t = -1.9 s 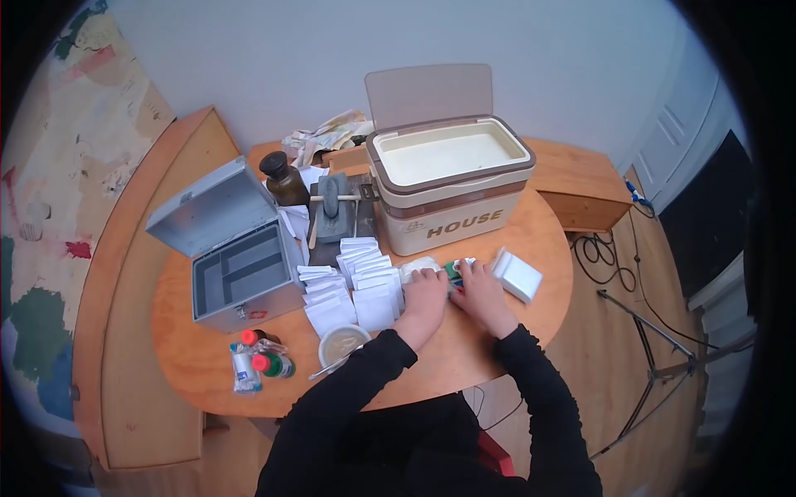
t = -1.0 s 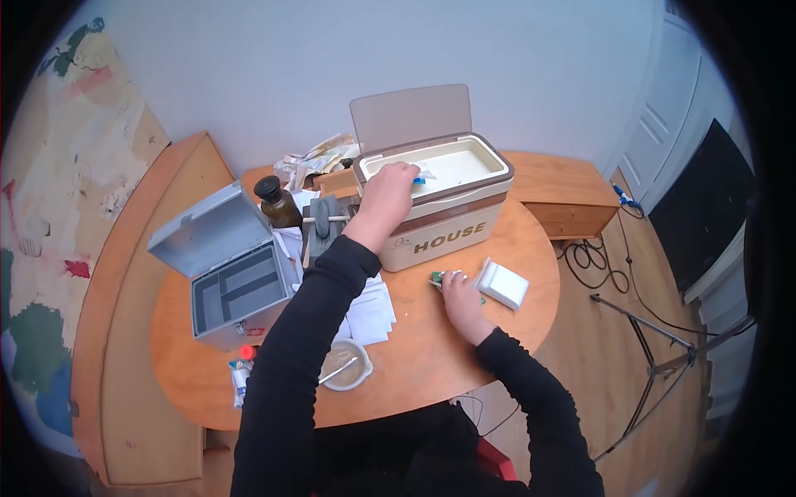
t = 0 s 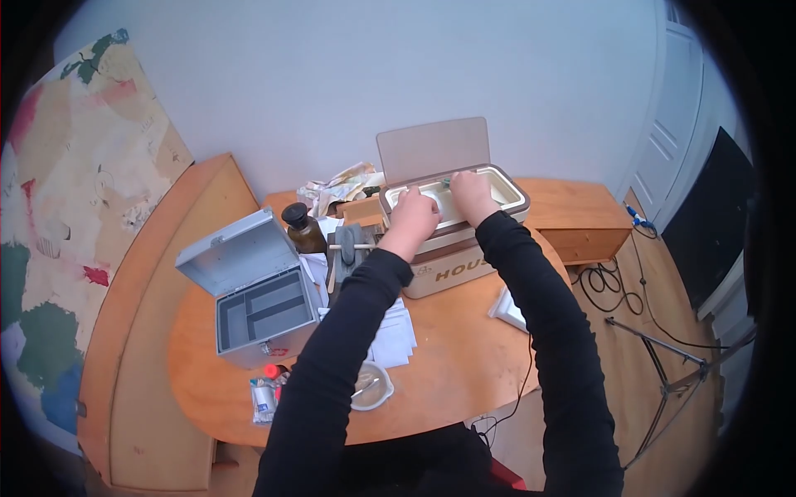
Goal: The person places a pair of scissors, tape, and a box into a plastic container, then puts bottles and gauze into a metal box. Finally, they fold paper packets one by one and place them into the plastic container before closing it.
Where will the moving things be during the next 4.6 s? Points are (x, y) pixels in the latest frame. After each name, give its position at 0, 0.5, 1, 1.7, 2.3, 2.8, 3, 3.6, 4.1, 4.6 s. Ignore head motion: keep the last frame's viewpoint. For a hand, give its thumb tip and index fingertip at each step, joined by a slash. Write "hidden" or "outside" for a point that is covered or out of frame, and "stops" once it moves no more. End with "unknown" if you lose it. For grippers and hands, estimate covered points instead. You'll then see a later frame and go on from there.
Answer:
bunch of green, orange and blue medical packets: (449, 186) (443, 195) (454, 197) (453, 203) (450, 203) (448, 202) (452, 204) (450, 200) (447, 200) (454, 203)
left hand: (439, 218)/(434, 213) (437, 212)/(435, 213) (438, 210)/(431, 205) (436, 210)/(434, 200) (437, 209)/(434, 196) (435, 209)/(437, 196) (433, 210)/(446, 204) stops
right hand: (460, 188)/(461, 188) (445, 209)/(456, 192) (457, 210)/(474, 198) (465, 199)/(470, 197) (458, 204)/(468, 205) (457, 207)/(464, 206) (460, 199)/(464, 197) (455, 208)/(474, 202) (453, 209)/(466, 199) (469, 207)/(476, 203)

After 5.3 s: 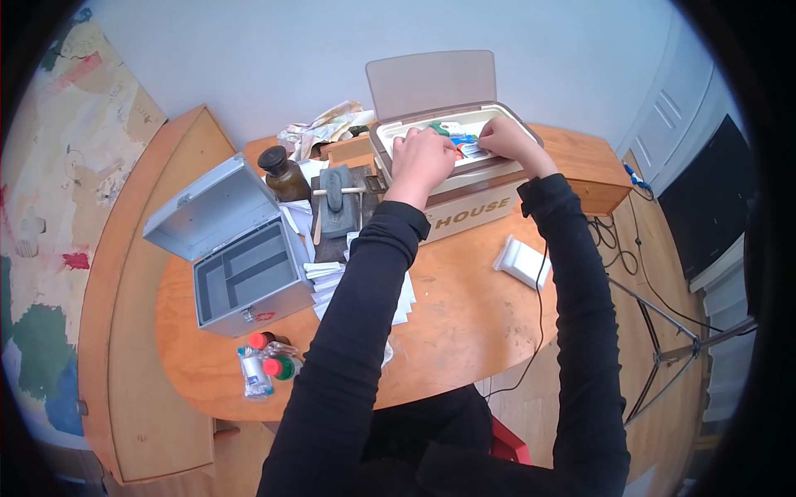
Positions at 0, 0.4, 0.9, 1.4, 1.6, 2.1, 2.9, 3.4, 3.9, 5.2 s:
white gauze pack: (522, 262) (522, 262) (522, 262) (522, 262) (516, 259) (529, 155) (488, 127) hidden hidden hidden
translucent lid of the HOUSE container: (432, 83) (432, 83) (432, 83) (432, 83) (432, 83) (432, 83) (434, 80) (450, 137) (446, 137) (444, 137)
left hand: (449, 152)/(451, 155) (432, 138)/(430, 128) (442, 149)/(438, 141) (441, 145)/(437, 137) (445, 150)/(445, 147) (450, 153)/(454, 153) (398, 106)/(373, 89) (405, 173)/(413, 154) (214, 327)/(215, 297) (264, 373)/(237, 358)
right hand: (481, 143)/(484, 143) (456, 129)/(454, 117) (477, 126)/(466, 118) (528, 188)/(524, 194) (517, 285)/(521, 249) (522, 173)/(523, 142) (484, 130)/(487, 126) (481, 130)/(484, 121) (443, 155)/(447, 149) (278, 374)/(268, 353)

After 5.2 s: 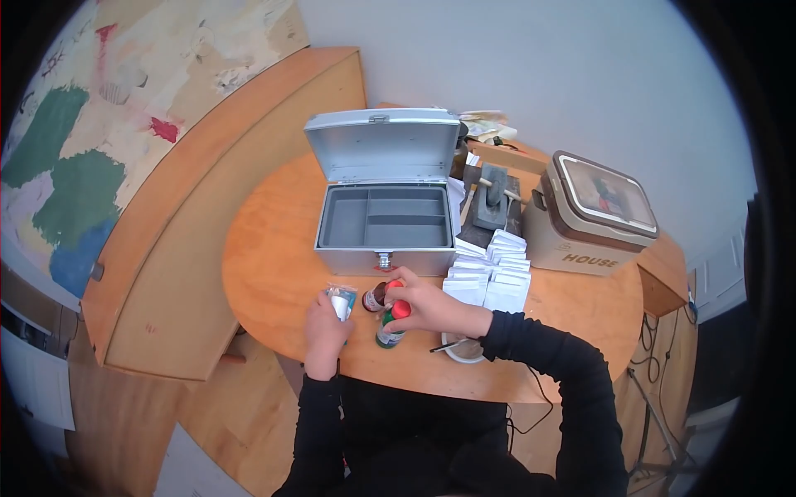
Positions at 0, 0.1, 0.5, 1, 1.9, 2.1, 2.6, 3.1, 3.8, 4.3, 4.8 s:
wrapped bandage roll and swab pack: (340, 303) (341, 304) (297, 254) (352, 199) (353, 213) (355, 214) (353, 209) (356, 222) hidden hidden hidden
brown bottle with red cap: (379, 296) (378, 297) (398, 262) (426, 193) (384, 207) (394, 204) (394, 204) (394, 204) hidden hidden hidden
green bottle with red cap: (392, 326) (393, 326) (410, 305) (431, 220) (389, 227) (390, 232) (399, 234) (414, 237) hidden hidden hidden
silver metal box lid: (383, 144) (383, 144) (383, 144) (383, 144) (383, 144) (383, 144) (383, 144) (392, 142) (389, 204) stops
left hand: (349, 323)/(326, 296) (347, 323)/(326, 296) (318, 268)/(279, 234) (360, 216)/(335, 179) (352, 215)/(347, 202) (352, 217)/(349, 202) (372, 234)/(374, 226) (350, 136)/(339, 109) (391, 270)/(374, 229) (397, 292)/(375, 254) (425, 360)/(420, 332)
right hand: (391, 330)/(390, 305) (393, 331)/(393, 306) (419, 308)/(428, 279) (420, 213)/(432, 190) (379, 230)/(381, 209) (398, 231)/(398, 216) (411, 236)/(412, 226) (447, 259)/(439, 236) (530, 369)/(531, 354) (519, 367)/(520, 355) (480, 305)/(515, 275)

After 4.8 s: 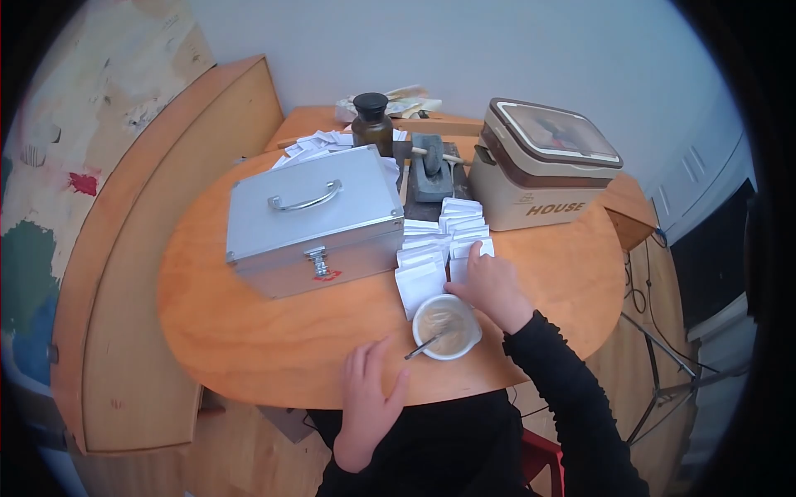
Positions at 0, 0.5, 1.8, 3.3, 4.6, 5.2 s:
metal spoon: (427, 344) (427, 344) (441, 340) (431, 335) (450, 354) (432, 334)
white paper packet: (465, 270) (504, 278) (499, 345) (487, 346) (490, 343) (549, 301)
left hand: (403, 371)/(386, 339) (423, 367)/(404, 334) (422, 342)/(422, 329) (412, 335)/(404, 318) (424, 353)/(399, 323) (401, 356)/(377, 323)
right hand: (448, 289)/(479, 245) (491, 298)/(516, 244) (484, 360)/(505, 316) (479, 364)/(496, 320) (480, 361)/(499, 319) (537, 322)/(557, 285)

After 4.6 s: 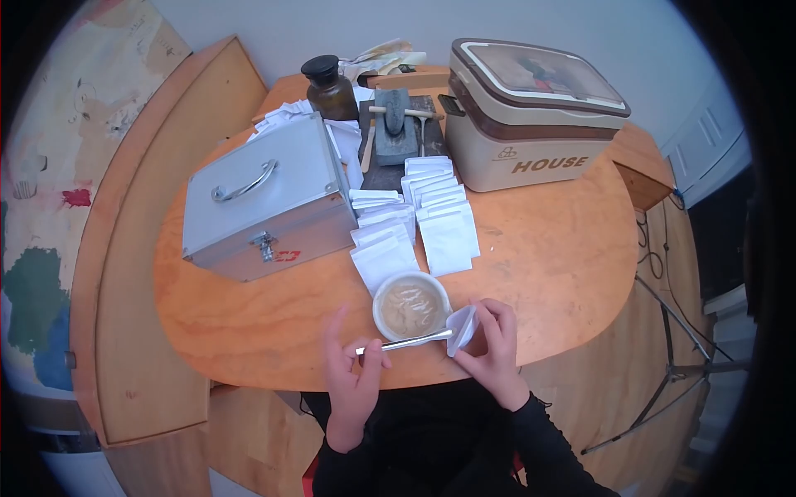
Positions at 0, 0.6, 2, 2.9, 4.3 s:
metal spoon: (407, 343) (388, 320) (377, 340) (373, 329) (430, 345)
white paper packet: (460, 329) (534, 281) (580, 185) stops
white paper packet: (445, 244) (445, 244) (440, 242) (492, 321) (468, 329)
left hand: (375, 342)/(348, 308) (354, 343)/(325, 309) (353, 355)/(330, 323) (345, 335)/(326, 308) (389, 355)/(389, 333)
right hand: (454, 346)/(471, 300) (519, 305)/(544, 261) (437, 264)/(466, 208) (485, 341)/(495, 298) (465, 350)/(473, 307)

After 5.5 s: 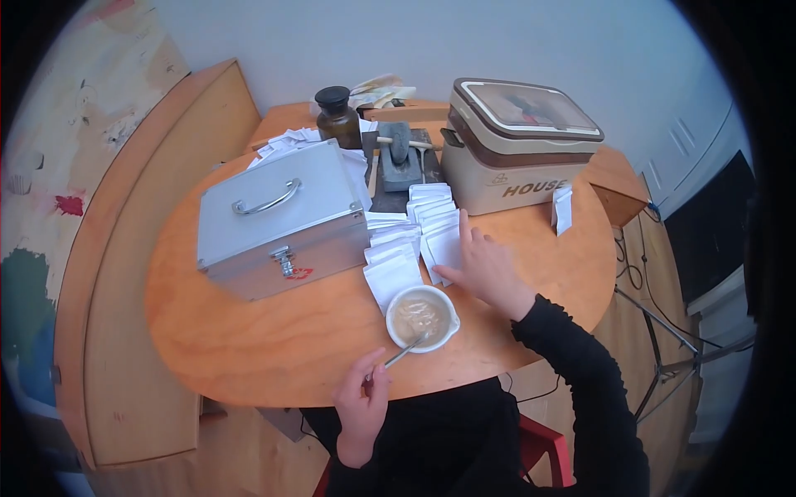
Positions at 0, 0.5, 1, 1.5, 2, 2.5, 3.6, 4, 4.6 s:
metal spoon: (402, 354) (404, 344) (410, 332) (413, 328) (416, 338) (436, 345) (413, 339) (409, 344) (405, 333)
white paper packet: (445, 253) (480, 267) (500, 318) (500, 318) (493, 321) (476, 328) (563, 220) stops
white paper packet: hidden (450, 254) (450, 254) (450, 254) (450, 254) (450, 254) (450, 254) (446, 247) (486, 302)
left hand: (379, 366)/(378, 350) (382, 357)/(381, 343) (391, 342)/(389, 328) (396, 344)/(393, 326) (403, 348)/(399, 329) (411, 360)/(407, 336) (382, 364)/(380, 343) (382, 366)/(377, 343) (383, 349)/(377, 330)
right hand: (441, 267)/(469, 213) (475, 286)/(490, 232) (490, 344)/(505, 290) (487, 346)/(503, 289) (483, 349)/(497, 292) (475, 353)/(482, 296) (513, 235)/(531, 199) (443, 269)/(466, 218) (489, 327)/(496, 287)

